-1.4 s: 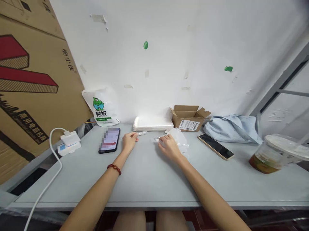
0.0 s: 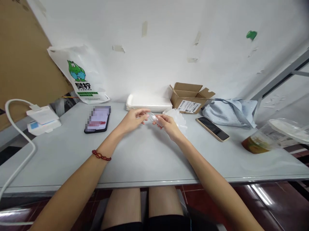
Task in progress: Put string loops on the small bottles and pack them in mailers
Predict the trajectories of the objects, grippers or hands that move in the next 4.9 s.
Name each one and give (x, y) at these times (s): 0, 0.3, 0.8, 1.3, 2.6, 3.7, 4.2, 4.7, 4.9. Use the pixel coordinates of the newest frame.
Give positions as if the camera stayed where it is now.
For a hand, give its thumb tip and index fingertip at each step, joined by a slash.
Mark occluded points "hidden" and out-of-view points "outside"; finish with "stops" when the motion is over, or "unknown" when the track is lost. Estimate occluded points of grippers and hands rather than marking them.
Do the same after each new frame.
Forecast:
small clear bottle with white cap: (153, 118) (153, 119) (153, 120) (153, 120) (154, 121) (145, 118) (138, 114) stops
left hand: (149, 116)/(151, 111) (148, 118)/(148, 119) (150, 116)/(150, 120) (151, 115)/(152, 117) (155, 119)/(153, 124) (140, 117)/(139, 119) (129, 115)/(129, 116) (127, 114)/(129, 114) (126, 113)/(129, 111)
right hand: (157, 116)/(154, 118) (157, 114)/(156, 120) (157, 116)/(156, 121) (157, 116)/(157, 123) (157, 117)/(157, 124) (157, 119)/(156, 119) (164, 120)/(160, 117) stops

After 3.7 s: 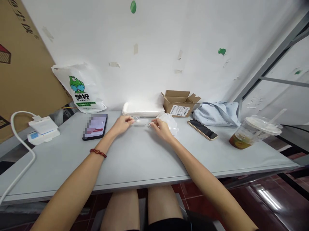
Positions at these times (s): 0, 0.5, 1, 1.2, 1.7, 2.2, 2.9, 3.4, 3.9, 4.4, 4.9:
small clear bottle with white cap: (140, 123) (134, 120) (134, 120) (134, 121) hidden hidden hidden hidden hidden hidden hidden
left hand: (136, 122)/(134, 124) (126, 121)/(125, 122) (123, 121)/(125, 120) (122, 120)/(125, 118) (144, 122)/(145, 119) (147, 124)/(146, 127) (148, 123)/(146, 126) (148, 123)/(147, 126) (148, 122)/(146, 126) (150, 125)/(147, 128) (151, 126)/(149, 130)
right hand: (151, 123)/(150, 123) (158, 124)/(154, 121) (158, 125)/(154, 123) (157, 125)/(153, 122) (156, 120)/(153, 118) (156, 118)/(153, 120) (155, 118)/(153, 122) (153, 118)/(152, 123) stops

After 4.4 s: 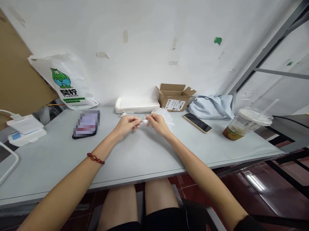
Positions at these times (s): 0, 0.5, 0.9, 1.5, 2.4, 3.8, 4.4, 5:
small clear bottle with white cap: (145, 121) (146, 122) (143, 122) (127, 119) stops
small clear bottle with white cap: hidden hidden hidden (148, 120) (149, 119) (146, 115) (143, 116) (142, 116)
left hand: (144, 120)/(141, 124) (145, 122)/(143, 125) (141, 118)/(140, 122) (118, 118)/(117, 120) (116, 116)/(119, 116) (138, 117)/(138, 119) stops
right hand: (147, 115)/(146, 121) (147, 115)/(147, 121) (145, 114)/(145, 121) (152, 120)/(150, 119) (154, 118)/(148, 117) (145, 113)/(144, 117) (142, 114)/(143, 118) (142, 114)/(142, 114)

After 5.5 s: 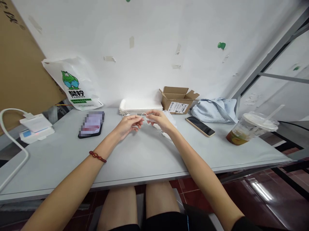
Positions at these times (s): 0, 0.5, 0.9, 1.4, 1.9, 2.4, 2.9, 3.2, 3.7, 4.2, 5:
small clear bottle with white cap: (145, 117) (145, 118) (144, 117) (145, 118) (143, 120) (132, 119) (131, 124) stops
small clear bottle with white cap: hidden hidden hidden hidden hidden hidden hidden (155, 123) (150, 120) (142, 121) (142, 122)
left hand: (142, 118)/(144, 121) (144, 120)/(143, 125) (145, 120)/(144, 125) (144, 117)/(142, 122) (143, 117)/(142, 123) (130, 117)/(128, 119) (124, 122)/(121, 125) (124, 122)/(120, 125) (121, 115)/(120, 118) (140, 119)/(139, 123) (141, 122)/(140, 127)
right hand: (146, 116)/(145, 116) (145, 118)/(145, 116) (145, 118)/(145, 116) (144, 116)/(148, 117) (143, 117)/(145, 117) (153, 115)/(152, 115) (156, 124)/(155, 123) (158, 125)/(155, 124) (151, 121)/(149, 119) (145, 120)/(143, 123) (146, 120)/(143, 123)

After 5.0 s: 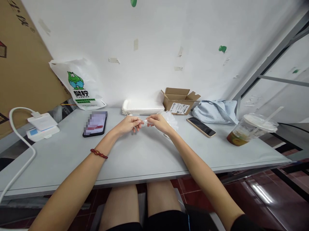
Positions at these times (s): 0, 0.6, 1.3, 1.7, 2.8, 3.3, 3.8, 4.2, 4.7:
small clear bottle with white cap: (145, 122) (145, 123) (146, 121) (147, 122) (142, 118) (140, 120) (133, 125) stops
left hand: (144, 122)/(142, 126) (144, 124)/(143, 127) (144, 123)/(144, 123) (144, 123)/(141, 126) (140, 120)/(138, 123) (138, 121)/(135, 123) (129, 125)/(125, 127) (128, 126)/(125, 127) (130, 124)/(125, 125)
right hand: (148, 120)/(146, 123) (146, 121)/(143, 122) (146, 117)/(148, 119) (146, 116)/(148, 120) (146, 119)/(145, 118) (143, 121)/(142, 119) (149, 124)/(146, 123) (164, 125)/(164, 127) (165, 127)/(163, 128)

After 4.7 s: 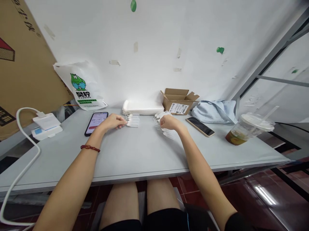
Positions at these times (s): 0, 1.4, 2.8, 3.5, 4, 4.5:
small clear bottle with white cap: hidden (148, 121) (146, 121) (146, 122) (147, 122) (143, 118)
left hand: (130, 124)/(125, 125) (131, 123)/(126, 125) (144, 121)/(141, 124) (147, 124)/(143, 127) (147, 122)/(144, 125) (144, 118)/(139, 123)
right hand: (164, 127)/(162, 128) (146, 118)/(148, 123) (146, 117)/(146, 120) (147, 119)/(146, 120) (149, 117)/(146, 117) (146, 114)/(144, 117)

